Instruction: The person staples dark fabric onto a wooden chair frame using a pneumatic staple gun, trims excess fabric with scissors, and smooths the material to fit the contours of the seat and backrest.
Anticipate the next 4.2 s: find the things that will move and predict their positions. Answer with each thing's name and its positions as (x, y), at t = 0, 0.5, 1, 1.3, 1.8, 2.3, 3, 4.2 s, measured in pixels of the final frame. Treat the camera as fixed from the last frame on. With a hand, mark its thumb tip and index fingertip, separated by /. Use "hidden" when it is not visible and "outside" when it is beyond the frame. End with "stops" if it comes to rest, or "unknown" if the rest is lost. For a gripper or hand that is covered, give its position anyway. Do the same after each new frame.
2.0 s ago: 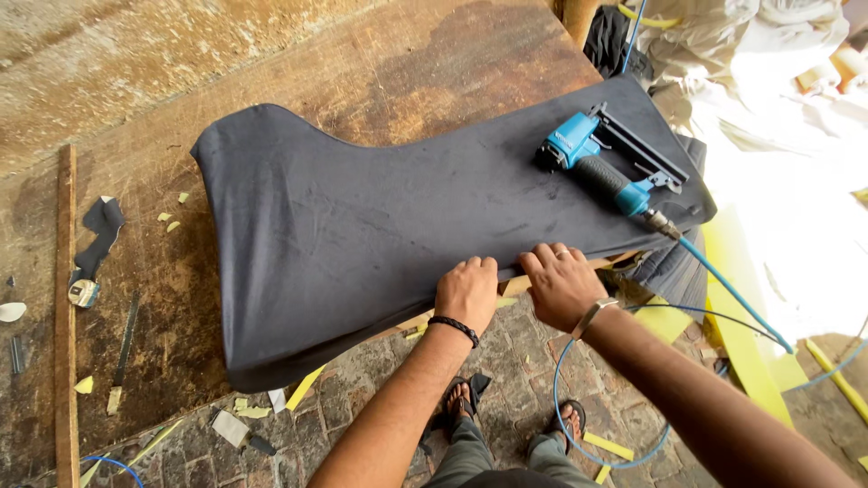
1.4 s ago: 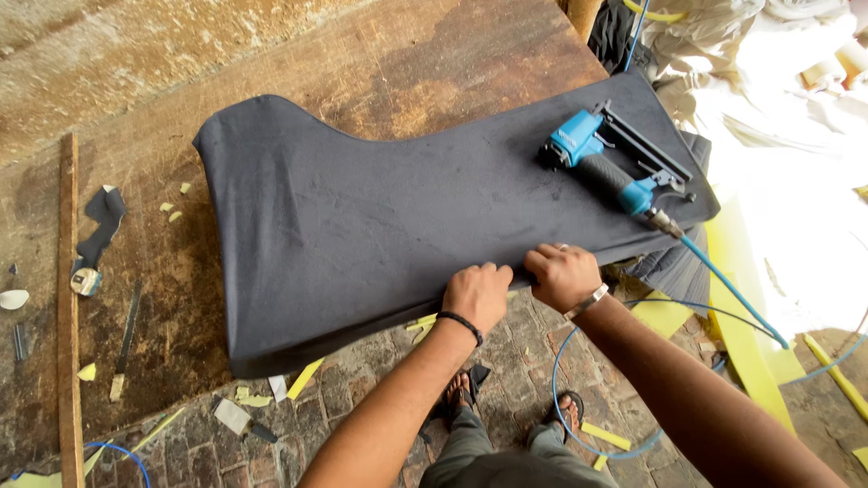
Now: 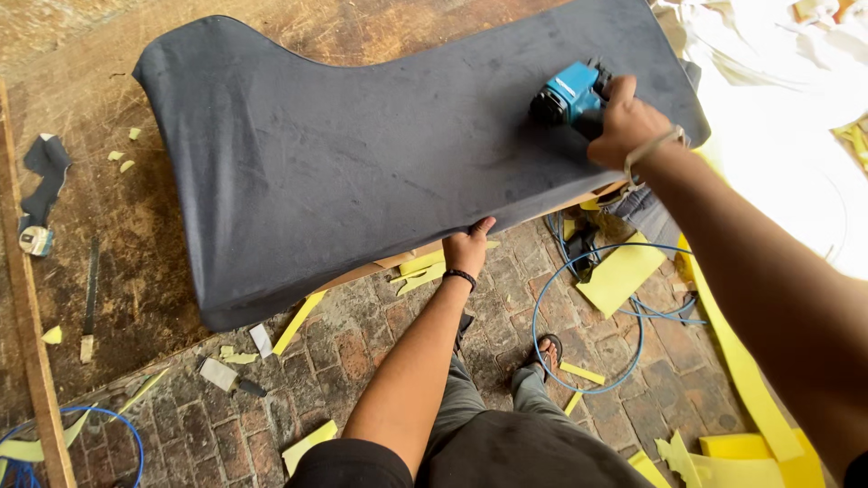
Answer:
blue pneumatic staple gun: (594, 106) (583, 217) (543, 213) (560, 162) (518, 185) (507, 187) (447, 233) (347, 180)
dark grey upholstery fabric: (387, 152) (373, 156) (370, 157) (378, 148) (412, 128) (408, 129) (411, 118) (383, 134)
left hand: (492, 220)/(481, 229) (496, 221)/(487, 227) (503, 217)/(495, 245) (471, 264)/(470, 257) (392, 233)/(404, 220) (399, 249)/(412, 236) (418, 239)/(431, 231) (277, 218)/(280, 215)
right hand: (600, 148)/(617, 93) (564, 230)/(578, 240) (526, 223)/(542, 236) (536, 178)/(550, 190) (497, 198)/(510, 201) (489, 207)/(496, 206) (427, 244)/(441, 258) (343, 202)/(360, 176)

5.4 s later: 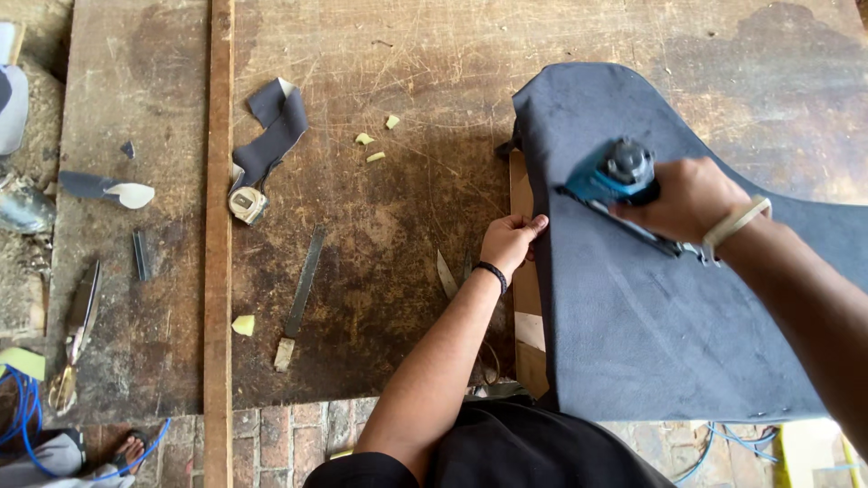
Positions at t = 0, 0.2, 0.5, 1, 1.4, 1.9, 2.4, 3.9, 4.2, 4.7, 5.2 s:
blue pneumatic staple gun: (627, 190) (618, 167) (628, 224) (635, 304) (663, 269) (664, 263) (645, 87) (640, 123) (631, 98) (650, 133) (650, 134)
dark grey upholstery fabric: (685, 291) (678, 290) (682, 301) (688, 258) (692, 307) (677, 328) (682, 296) (676, 286) stops
left hand: (545, 216)/(540, 235) (542, 216)/(540, 235) (543, 216)/(544, 234) (541, 208)/(541, 226) (553, 173)/(537, 169) (578, 129)/(530, 110) (541, 120)/(539, 124) (539, 114)/(539, 119) (540, 113)/(540, 119) (550, 91)/(581, 82) (553, 83)/(579, 83)
right hand: (618, 214)/(647, 208) (611, 193)/(647, 191) (622, 249)/(654, 243) (631, 328)/(649, 314) (652, 296)/(680, 296) (649, 277)/(682, 283) (632, 122)/(671, 119) (625, 150)/(664, 148) (619, 127)/(659, 133) (637, 155)/(669, 160) (636, 157)/(671, 158)

